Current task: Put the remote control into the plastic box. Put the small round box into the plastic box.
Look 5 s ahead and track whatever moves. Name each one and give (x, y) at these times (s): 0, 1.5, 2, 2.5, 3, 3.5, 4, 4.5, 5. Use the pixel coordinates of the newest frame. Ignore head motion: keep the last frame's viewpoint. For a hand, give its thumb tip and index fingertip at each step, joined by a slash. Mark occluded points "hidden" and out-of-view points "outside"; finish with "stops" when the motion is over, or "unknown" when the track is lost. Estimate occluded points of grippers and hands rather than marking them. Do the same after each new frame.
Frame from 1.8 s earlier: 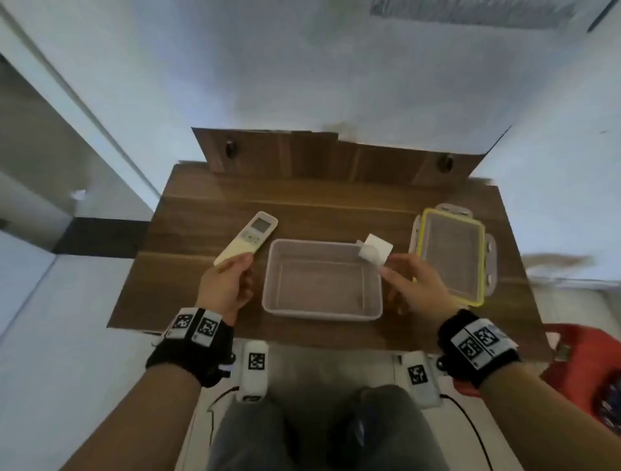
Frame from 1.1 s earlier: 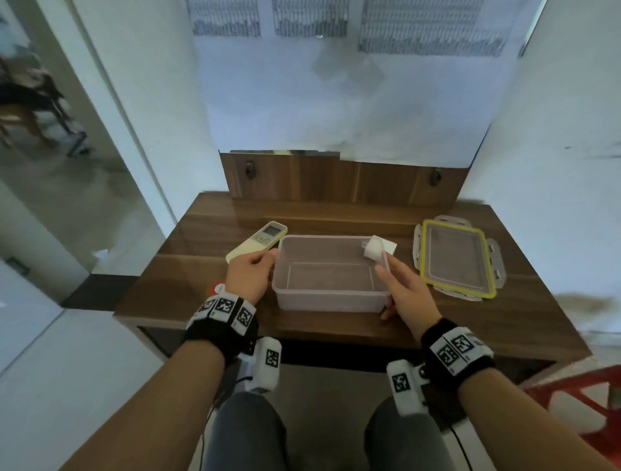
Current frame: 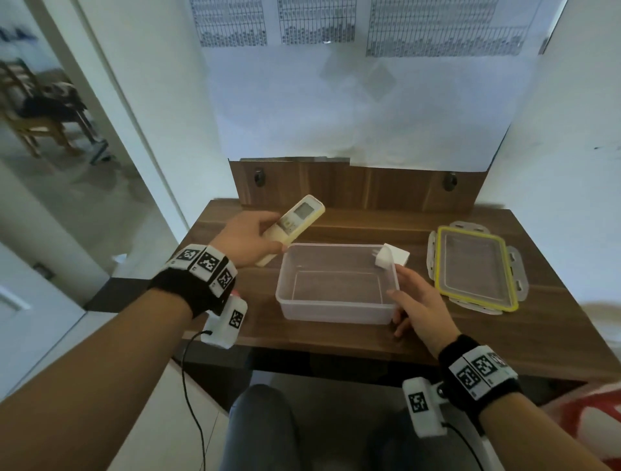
cream remote control: (290, 227) (338, 277) stops
small round box with red top: hidden hidden hidden (264, 260) (315, 285) (320, 291) (317, 291) (314, 293) (312, 294)
left hand: (287, 247)/(283, 216) (323, 272)/(327, 264) (251, 286)/(248, 274) (279, 277)/(282, 249) (324, 301)/(330, 283) (331, 311)/(326, 290) (324, 314)/(331, 291) (329, 294)/(333, 273) (281, 250)/(277, 248)
right hand: (386, 288)/(388, 262) (386, 293)/(389, 264) (388, 291)/(389, 265) (386, 292)/(389, 266) (387, 293)/(390, 267) (386, 294)/(390, 267) (387, 292)/(390, 268) (388, 293)/(390, 268) (401, 274)/(394, 273)

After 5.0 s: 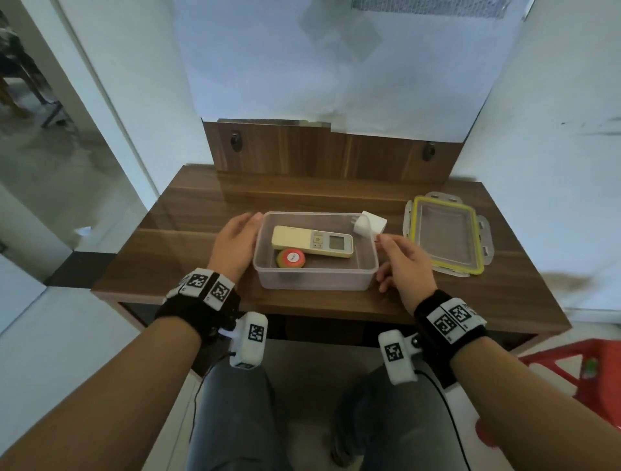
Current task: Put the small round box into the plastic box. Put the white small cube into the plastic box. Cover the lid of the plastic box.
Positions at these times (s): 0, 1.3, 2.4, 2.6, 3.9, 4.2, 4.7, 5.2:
small white cube charger: (370, 225) (381, 203) (326, 264) stops
clear lid with yellow rim: (447, 234) (447, 234) (447, 234) (447, 234) (477, 182) (425, 162) (315, 215) (312, 231)
left hand: (260, 213)/(257, 213) (260, 235)/(256, 222) (260, 235)/(251, 220) (261, 235)/(254, 221) (262, 236)/(261, 223) (261, 211)/(250, 194) (252, 217)/(253, 203) (253, 227)/(254, 219)
right hand: (380, 238)/(374, 238) (376, 212)/(386, 190) (332, 278)/(321, 251) (329, 268)/(321, 246) (516, 142)/(510, 142) (511, 119)/(502, 122) (385, 193)/(368, 198) (378, 229)/(375, 219)

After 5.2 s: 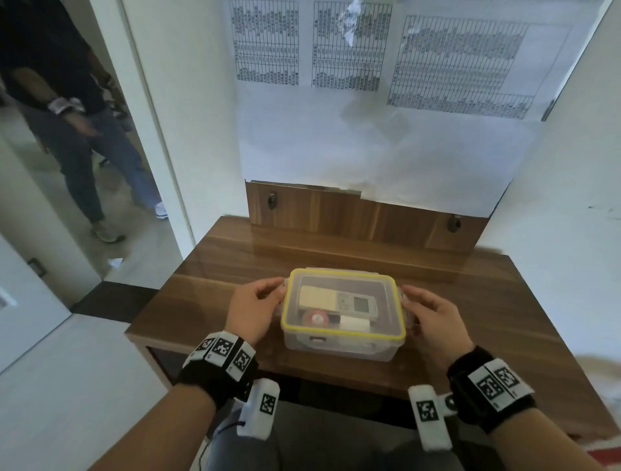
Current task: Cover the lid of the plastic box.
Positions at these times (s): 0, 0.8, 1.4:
left hand: (282, 286)/(283, 278) (290, 292)/(292, 281) (288, 291)/(299, 288)
right hand: (403, 300)/(400, 288) (391, 308)/(389, 300) (396, 316)/(397, 304)

